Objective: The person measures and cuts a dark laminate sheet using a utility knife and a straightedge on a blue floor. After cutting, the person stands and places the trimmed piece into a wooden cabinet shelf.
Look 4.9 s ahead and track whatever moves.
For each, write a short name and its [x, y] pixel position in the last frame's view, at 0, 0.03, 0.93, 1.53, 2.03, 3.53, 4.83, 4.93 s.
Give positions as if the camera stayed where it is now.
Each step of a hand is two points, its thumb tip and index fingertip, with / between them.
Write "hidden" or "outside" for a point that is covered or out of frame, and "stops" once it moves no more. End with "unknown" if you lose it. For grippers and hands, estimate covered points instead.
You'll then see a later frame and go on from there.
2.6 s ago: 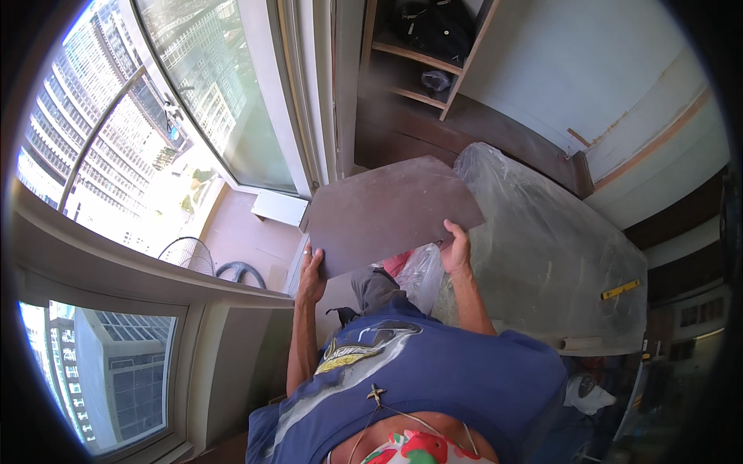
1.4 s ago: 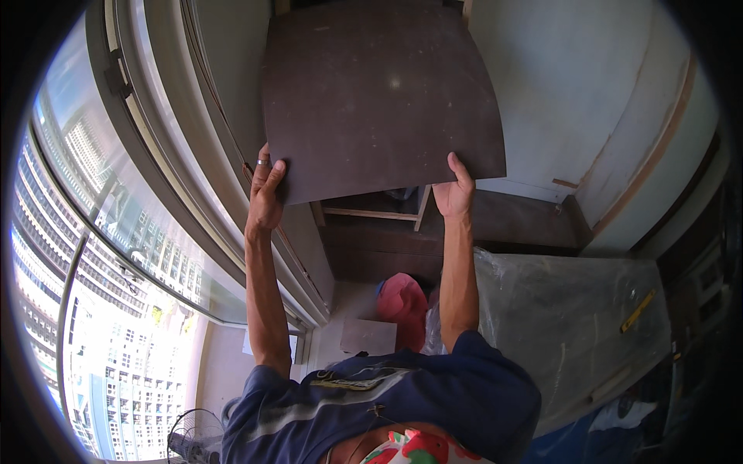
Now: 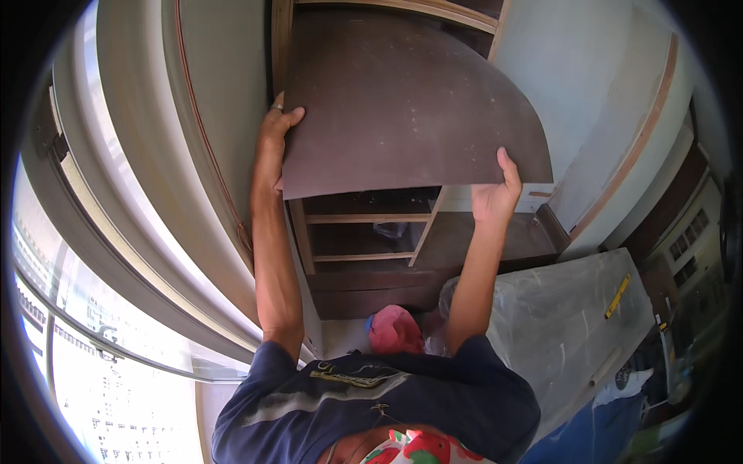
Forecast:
dark brown laminate sheet: [406, 107] [407, 101] [402, 84] [391, 69] [377, 67] [358, 6] [384, 22] [385, 22]
left hand: [299, 107]/[298, 97] [299, 101]/[300, 92] [330, 122]/[321, 106] [339, 78]/[331, 65] [335, 79]/[338, 69] [322, 22]/[313, 5] [336, 23]/[327, 13] [337, 25]/[328, 13]
right hand: [504, 151]/[499, 135] [504, 144]/[500, 129] [451, 123]/[438, 112] [430, 75]/[412, 69] [422, 10]/[404, 1] [419, 13]/outside [413, 26]/[396, 18] [413, 25]/[397, 17]

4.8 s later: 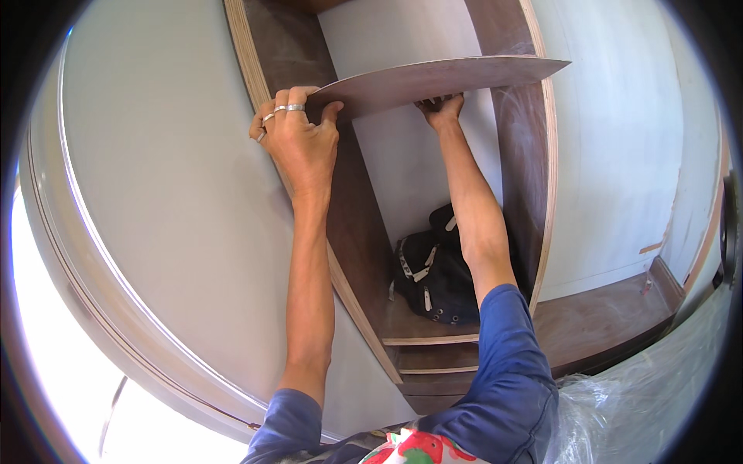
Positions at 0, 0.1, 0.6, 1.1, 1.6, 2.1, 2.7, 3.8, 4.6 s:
dark brown laminate sheet: [416, 86] [416, 85] [387, 79] [368, 80] [358, 88] [381, 76] [444, 135] [481, 305] hidden
left hand: [338, 104]/[314, 95] [339, 106]/[316, 95] [331, 103]/[304, 90] [330, 102]/[305, 94] [332, 103]/[310, 92] [327, 101]/[312, 92] [342, 163]/[347, 163] [396, 365]/[398, 364] outside
right hand: [460, 83]/[441, 79] [460, 82]/[442, 78] [433, 86]/[429, 75] [432, 85]/[423, 76] [419, 89]/[393, 81] [413, 91]/[387, 87] [502, 95]/[475, 84] [486, 305]/[506, 279] unknown

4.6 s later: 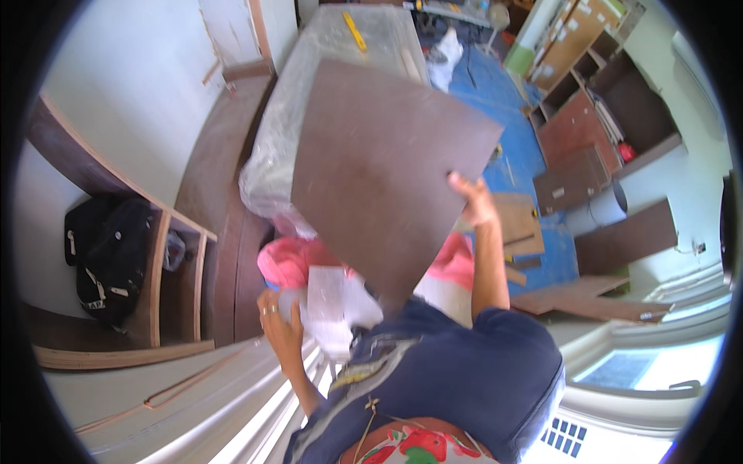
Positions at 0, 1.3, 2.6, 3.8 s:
dark brown laminate sheet: [383, 168] [517, 280] [539, 210] [507, 236]
left hand: [295, 304]/[280, 290] [474, 227]/[478, 212] [509, 160]/[503, 157] [442, 167]/[436, 169]
right hand: [452, 176]/[447, 162] [521, 278]/[516, 275] [541, 216]/[535, 216] [533, 227]/[541, 236]

